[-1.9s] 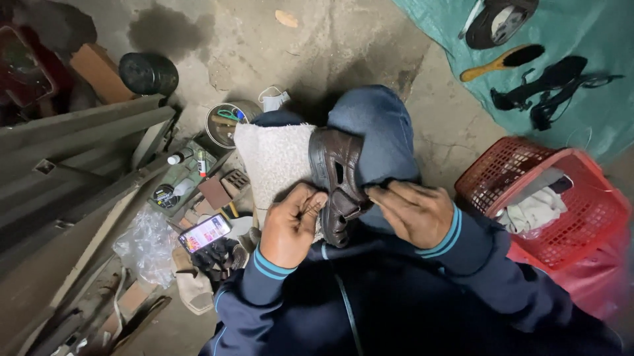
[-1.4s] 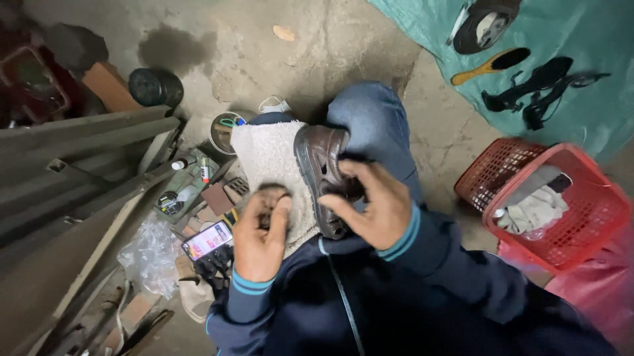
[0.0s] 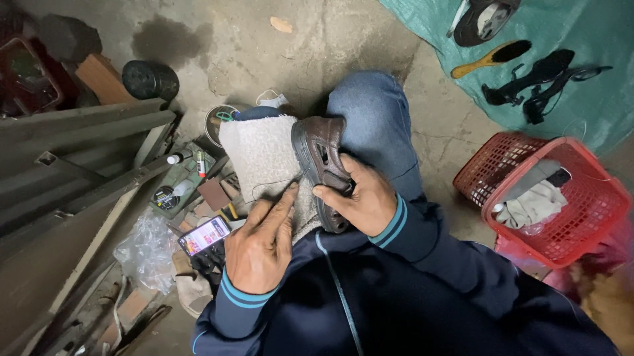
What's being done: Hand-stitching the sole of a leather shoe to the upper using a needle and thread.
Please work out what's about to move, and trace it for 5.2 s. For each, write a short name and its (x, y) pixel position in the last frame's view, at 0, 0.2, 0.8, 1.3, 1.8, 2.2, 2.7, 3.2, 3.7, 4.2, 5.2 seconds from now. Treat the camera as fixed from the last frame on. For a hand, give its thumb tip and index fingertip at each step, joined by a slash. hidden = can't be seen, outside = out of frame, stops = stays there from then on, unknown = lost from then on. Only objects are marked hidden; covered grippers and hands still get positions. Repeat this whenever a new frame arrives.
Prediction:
stitching awl needle: (296, 182) (297, 184) hidden hidden hidden (298, 175) (298, 175) (295, 175) (296, 177) (232, 223) (282, 187)
dark sewing thread: (265, 185) (264, 186) hidden hidden hidden hidden hidden hidden hidden hidden (289, 175)
left hand: (285, 218)/(291, 187) (287, 219)/(292, 187) (283, 205)/(300, 190) (292, 205)/(309, 175) (290, 192)/(306, 172) (294, 183)/(290, 186) (304, 174)/(291, 188) (300, 174)/(292, 183) (307, 181)/(288, 185) (255, 218)/(229, 235) (286, 192)/(284, 190)
right hand: (321, 192)/(325, 161) (321, 193)/(324, 165) (316, 188)/(320, 171) (316, 188)/(320, 174) (317, 199)/(327, 177) (443, 124)/(449, 133) (372, 198)/(368, 203) (333, 159)/(319, 152) (342, 162)/(325, 154) (332, 159)/(325, 149) (318, 189)/(324, 151)

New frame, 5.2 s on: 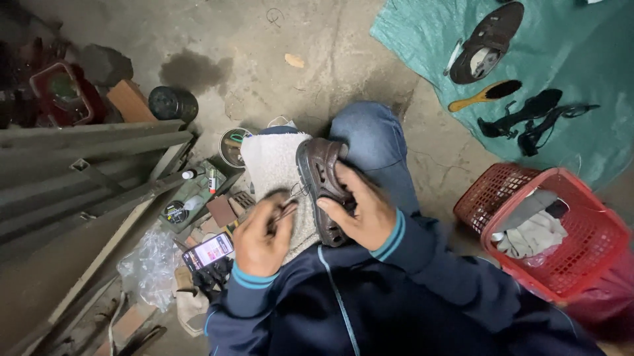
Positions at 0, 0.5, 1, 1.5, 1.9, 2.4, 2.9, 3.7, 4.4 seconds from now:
brown leather shoe: (325, 188) (322, 182) (320, 181) (327, 184) (330, 177) (331, 202) (329, 204) (325, 204) (329, 201)
stitching awl needle: (288, 201) (296, 213) (298, 210) (300, 207) (299, 201) hidden hidden hidden hidden
dark sewing thread: (295, 190) (278, 197) (277, 197) (296, 190) (298, 189) (267, 202) (278, 177) (284, 178) (291, 199)
left hand: (292, 206)/(290, 203) (303, 215)/(298, 223) (299, 206)/(295, 235) (297, 188)/(294, 182) (298, 184)/(302, 183) (167, 278)/(172, 297) (136, 323)/(134, 324) (271, 189)/(278, 191) (303, 194)/(304, 194)
right hand: (322, 204)/(327, 169) (313, 193)/(322, 174) (311, 189)/(324, 177) (319, 195)/(328, 177) (320, 188)/(331, 162) (318, 189)/(326, 170) (318, 186)/(326, 162) (342, 181)/(355, 179) (465, 160)/(459, 202)

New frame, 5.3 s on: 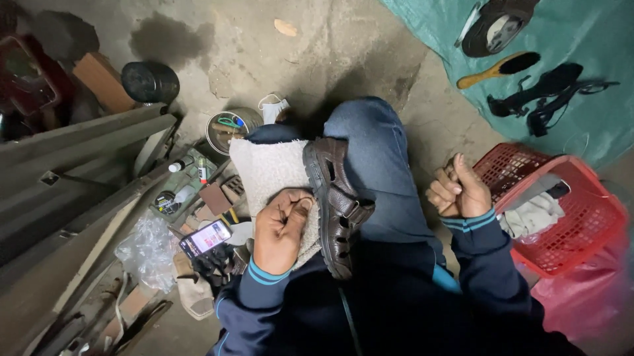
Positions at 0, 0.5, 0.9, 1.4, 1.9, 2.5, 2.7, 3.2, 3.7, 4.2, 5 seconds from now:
brown leather shoe: (334, 206) (334, 225) (323, 237) (325, 218) (326, 209) (325, 202) (326, 204) (325, 199) (334, 193) (334, 192) (321, 202)
stitching awl needle: hidden hidden (296, 285) (291, 246) (301, 222) (311, 221) (312, 221) (306, 212) hidden hidden (302, 214)
dark sewing thread: (309, 196) (259, 217) (273, 217) (273, 217) (273, 217) (273, 217) (273, 217) (273, 217) hidden hidden hidden
left hand: (305, 206)/(313, 213) (315, 221)/(313, 205) (321, 264)/(296, 231) (311, 247)/(298, 213) (302, 260)/(295, 231) (301, 260)/(306, 233) (299, 262)/(306, 233) (282, 253)/(300, 218) (294, 241)/(312, 203) (293, 229)/(314, 203) (301, 220)/(297, 226)
right hand: (462, 153)/(458, 177) (352, 216)/(353, 189) (343, 263)/(348, 244) (326, 234)/(323, 193) (327, 235)/(321, 198) (329, 230)/(325, 203) (328, 230)/(325, 202) (322, 221)/(331, 210) (329, 218)/(331, 208) (326, 222)/(336, 209) (336, 191)/(338, 191)

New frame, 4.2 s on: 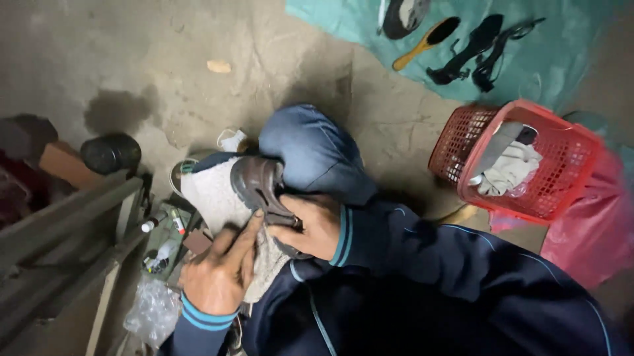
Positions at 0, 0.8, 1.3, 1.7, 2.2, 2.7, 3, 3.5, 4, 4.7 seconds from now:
brown leather shoe: (266, 198) (266, 211) (262, 226) (269, 213) (269, 213) (268, 215) (265, 218) (268, 216) (261, 209) (256, 199)
stitching awl needle: hidden (245, 227) (245, 228) (248, 224) (251, 220) (200, 266) (211, 260) (231, 248) (241, 234) (244, 234)
dark sewing thread: hidden hidden (291, 188) (273, 200) (255, 212) (241, 221) (243, 226) (249, 229) (242, 214) (229, 232)
left hand: (246, 245)/(258, 214) (244, 233)/(245, 240) (247, 232)/(249, 236) (246, 228)/(248, 231) (252, 223)/(248, 231) (223, 252)/(195, 291) (276, 241)/(219, 232) (267, 250)/(238, 247) (250, 233)/(248, 235) (242, 242)/(249, 278)
right hand: (273, 229)/(280, 214) (284, 196)/(289, 196) (305, 206)/(299, 209) (285, 195)/(265, 190) (289, 196)/(263, 190) (279, 194)/(273, 187) (284, 191)/(261, 190) (315, 200)/(309, 164) (258, 221)/(260, 193) (254, 209)/(268, 206)

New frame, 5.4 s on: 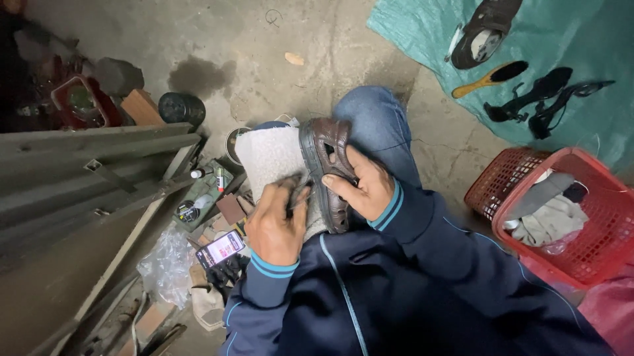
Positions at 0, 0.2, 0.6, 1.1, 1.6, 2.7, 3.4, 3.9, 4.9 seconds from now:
stitching awl needle: (300, 188) (299, 192) hidden hidden hidden (283, 185) hidden hidden (301, 213)
dark sewing thread: (295, 179) (293, 178) (285, 191) (288, 180) hidden (290, 182) (280, 199) (275, 205) (289, 184)
left hand: (307, 186)/(298, 187) (307, 187)/(305, 184) (278, 192)/(281, 186) (296, 189)/(288, 195) (297, 194)/(298, 196) (292, 187)/(274, 158) (224, 253)/(215, 234) (207, 245)/(194, 223) (296, 185)/(303, 198)
right hand: (320, 179)/(327, 158) (321, 184)/(325, 159) (322, 181)/(324, 169) (339, 161)/(353, 162) (340, 154)/(358, 166) (337, 159)/(356, 165) (347, 161)/(355, 159) (414, 138)/(420, 165) (339, 162)/(346, 159)

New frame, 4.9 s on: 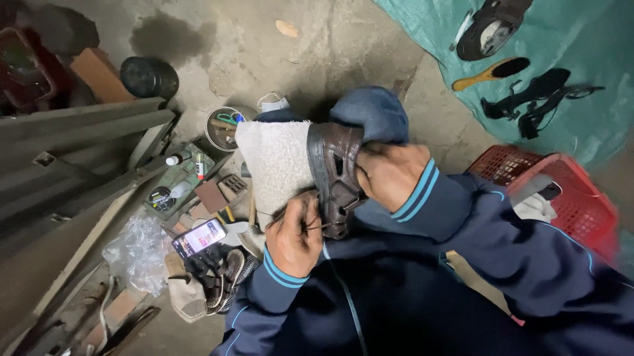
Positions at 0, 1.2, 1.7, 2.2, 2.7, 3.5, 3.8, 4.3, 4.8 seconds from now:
stitching awl needle: (317, 227) (313, 213) (327, 212) (315, 210) (310, 207) (303, 203) stops
dark sewing thread: (300, 191) (292, 217) (292, 217) (292, 217) hidden hidden (403, 172) (369, 184) hidden
left hand: (312, 196)/(318, 209) (311, 250)/(303, 219) (308, 250)/(319, 221) (302, 248)/(313, 217) (298, 223)/(316, 206) (295, 214)/(293, 205) (291, 218)/(301, 197) (290, 213)/(293, 201) (297, 210)/(297, 202)
right hand: (352, 164)/(358, 160) (343, 213)/(336, 177) (343, 216)/(335, 170) (338, 212)/(337, 167) (326, 200)/(329, 171) (346, 200)/(353, 184) (432, 150)/(432, 140) (381, 208)/(377, 207) (337, 180)/(340, 183)

